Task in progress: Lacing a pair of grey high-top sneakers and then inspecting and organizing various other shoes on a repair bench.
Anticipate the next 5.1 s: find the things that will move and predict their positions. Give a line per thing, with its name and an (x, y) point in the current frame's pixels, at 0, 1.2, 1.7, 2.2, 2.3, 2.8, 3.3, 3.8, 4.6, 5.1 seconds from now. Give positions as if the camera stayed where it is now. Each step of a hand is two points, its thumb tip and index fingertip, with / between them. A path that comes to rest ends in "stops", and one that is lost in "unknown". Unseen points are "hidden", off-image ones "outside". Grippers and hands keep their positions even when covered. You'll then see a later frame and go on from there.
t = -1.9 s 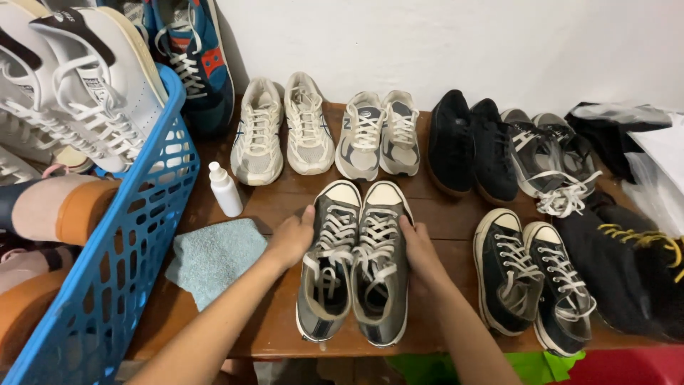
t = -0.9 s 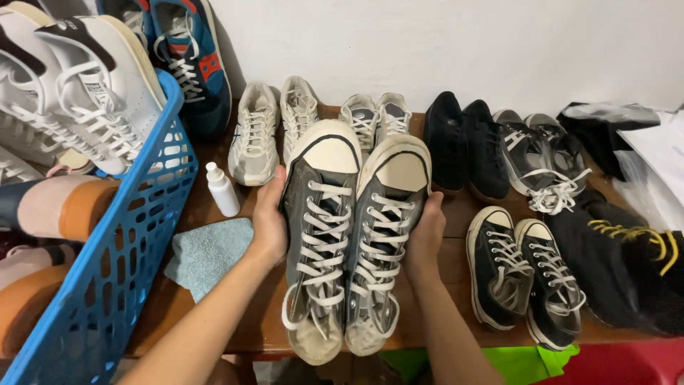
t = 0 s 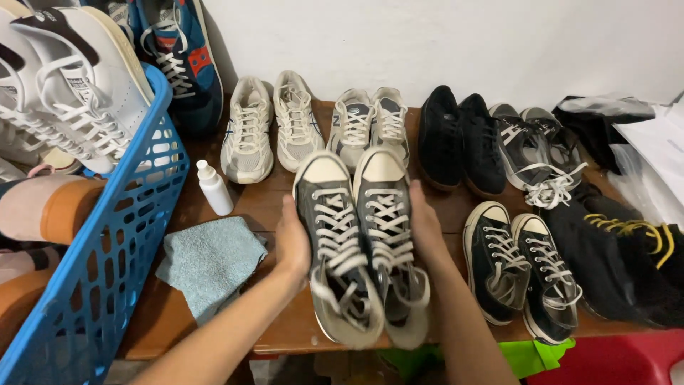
pair of grey high-top sneakers: (361, 244) (344, 254) (367, 261) (378, 265) (376, 263) (373, 254) (371, 257) (370, 244) (362, 236) (366, 246)
left hand: (298, 186)/(314, 200) (304, 192)/(278, 157) (255, 179)/(231, 145) (329, 251)/(325, 245) (331, 253)/(323, 243) (330, 226)/(328, 227) (320, 213)/(332, 208) (323, 202)/(335, 192) (322, 206)/(322, 208) (324, 213)/(329, 208)
right hand: (409, 177)/(399, 196) (353, 274)/(373, 289) (415, 226)/(411, 227) (394, 206)/(384, 217) (392, 199)/(380, 212) (436, 243)/(433, 246) (426, 224)/(413, 224) (428, 228)/(413, 220) (410, 218)/(406, 228) (414, 234)/(414, 225)

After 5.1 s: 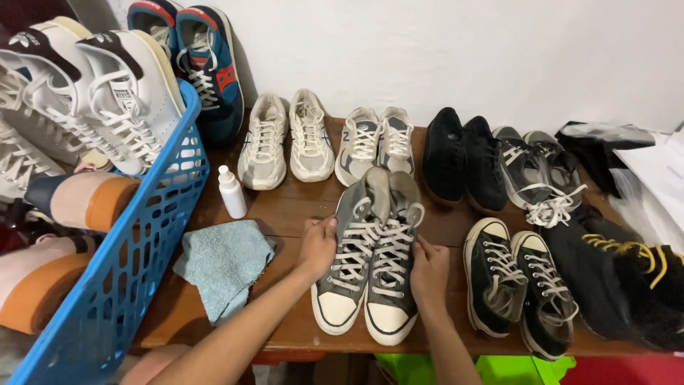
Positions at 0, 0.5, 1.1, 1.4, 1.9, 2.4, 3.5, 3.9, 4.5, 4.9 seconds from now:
pair of grey high-top sneakers: (372, 255) (371, 253) (370, 245) (388, 247) (313, 245) (322, 246) stops
pair of black low-top sneakers with white toe caps: (519, 287) (519, 287) (519, 287) (519, 287) (519, 287) (519, 287) (500, 283) (448, 273) (428, 258) (428, 260)
left hand: (333, 220)/(338, 217) (323, 240)/(322, 245) (331, 272)/(311, 275) (343, 278)/(327, 280) (265, 260)/(259, 264) (283, 257)/(278, 256) (300, 230)/(303, 239) (298, 232)/(297, 236) (323, 245)/(324, 246) (354, 247)/(353, 248)
right hand: (418, 244)/(418, 236) (418, 254)/(423, 235) (377, 235)/(385, 241) (395, 236)/(402, 243) (323, 234)/(331, 236) (479, 271)/(488, 274) (543, 300)/(551, 263) (483, 238)/(464, 242) (478, 224)/(479, 217) (428, 210)/(442, 223)

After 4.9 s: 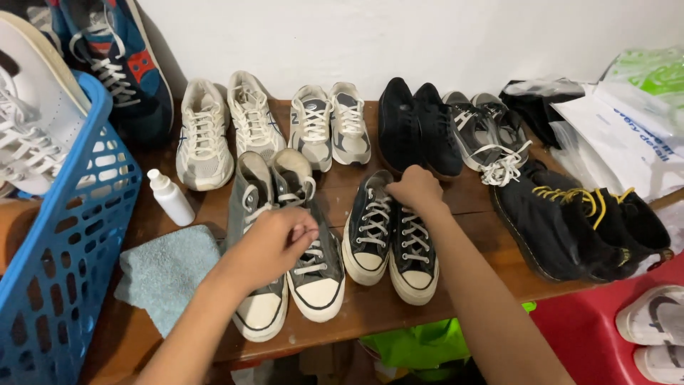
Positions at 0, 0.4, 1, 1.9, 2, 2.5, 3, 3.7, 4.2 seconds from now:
pair of black low-top sneakers with white toe caps: (391, 235) (376, 208) (315, 225) (313, 226) (314, 224) (323, 222) (351, 224) (391, 234) (389, 234)
left hand: (312, 236)/(311, 238) (311, 176)/(341, 173) (279, 186)/(325, 188) (261, 187)/(263, 142) (250, 185)/(261, 143) (252, 184)/(265, 146) (281, 181)/(295, 143) (358, 214)/(343, 189) (369, 272)/(348, 231)
right hand: (386, 185)/(401, 197) (398, 177)/(401, 188) (388, 160)/(397, 132) (361, 223)/(380, 176) (369, 218)/(381, 175) (389, 209)/(391, 175) (415, 215)/(420, 181) (424, 213)/(418, 201) (424, 224)/(427, 211)

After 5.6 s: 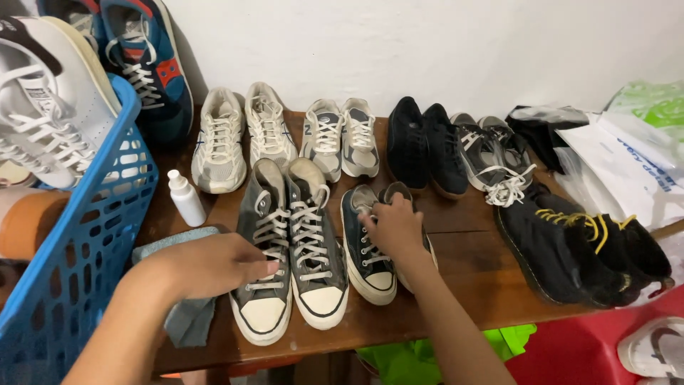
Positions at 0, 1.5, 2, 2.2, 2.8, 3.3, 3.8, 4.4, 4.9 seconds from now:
pair of black low-top sneakers with white toe caps: (385, 242) (486, 262) (486, 262) (486, 262) (486, 262) (486, 262) (481, 257) (560, 271) (576, 274)
black boot with yellow laces: (556, 255) (561, 252) (510, 260) (486, 264) (390, 279) (385, 261) stops
black boot with yellow laces: (622, 244) (603, 233) (555, 250) (532, 258) (446, 288) (436, 267) stops
left hand: (275, 264)/(271, 275) (261, 270)/(240, 290) (242, 268)/(230, 284) (247, 264)/(235, 286) (301, 256)/(296, 269) (382, 274)/(369, 217) (401, 278)/(435, 221) (428, 282)/(452, 245) (387, 248)/(369, 185)
right hand: (363, 219)/(377, 219) (595, 254)/(633, 257) unknown

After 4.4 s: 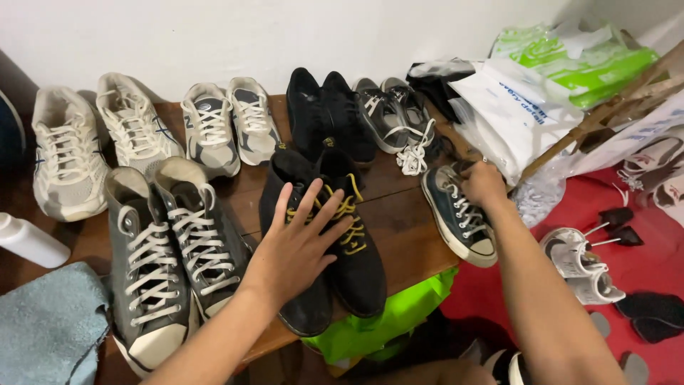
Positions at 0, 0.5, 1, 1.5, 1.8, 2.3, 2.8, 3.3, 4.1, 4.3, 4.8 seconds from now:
black boot with yellow laces: (295, 244) (295, 244) (287, 250) (290, 239) (283, 226) (270, 220) (268, 220) (285, 220) (380, 220) (380, 218) (378, 227)
black boot with yellow laces: (351, 237) (351, 237) (345, 242) (364, 233) (379, 217) (400, 224) (411, 227) (365, 221) (421, 214) (429, 212) (424, 217)
left hand: (337, 259)/(353, 216) (288, 234)/(249, 171) (297, 249)/(289, 220) (316, 260)/(269, 176) (312, 243)/(259, 181) (295, 229)/(256, 184) (294, 225)/(255, 183) (309, 235)/(263, 180) (404, 228)/(353, 193) (403, 231)/(351, 195) (170, 234)/(126, 211)
right hand: (467, 183)/(459, 182) (437, 175)/(439, 172) (341, 204)/(334, 230) (375, 220)/(358, 229) (405, 206)/(388, 222) (389, 220)/(379, 217) (401, 220)/(381, 216) (392, 197)/(375, 215) (434, 184)/(431, 212) (442, 182)/(432, 206) (301, 236)/(290, 232)

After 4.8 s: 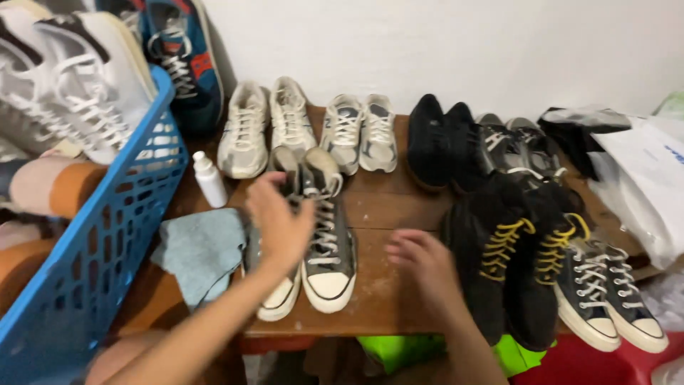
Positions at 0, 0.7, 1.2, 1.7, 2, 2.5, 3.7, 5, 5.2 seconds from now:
pair of grey high-top sneakers: (302, 235) (310, 232) (336, 227) (392, 250) (386, 251) (394, 249) stops
pair of grey sneakers with H logo: (517, 148) (517, 148) (517, 148) (517, 148) (517, 148) (517, 148) (517, 148) (548, 129) (579, 90)
left hand: (309, 205)/(287, 178) (274, 175)/(282, 178) (297, 164)/(304, 176) (355, 195)/(355, 208) (347, 206)/(348, 216) (246, 266)/(274, 224) (301, 266)/(318, 239) (241, 289)/(250, 273) (238, 271)/(248, 255)
right hand: (409, 240)/(398, 235) (359, 219)/(350, 209) (396, 216)/(376, 218) (444, 227)/(435, 224) (429, 232)/(428, 224) (341, 273)/(341, 232) (331, 267)/(329, 259) (587, 125)/(579, 132) (632, 81)/(631, 76)

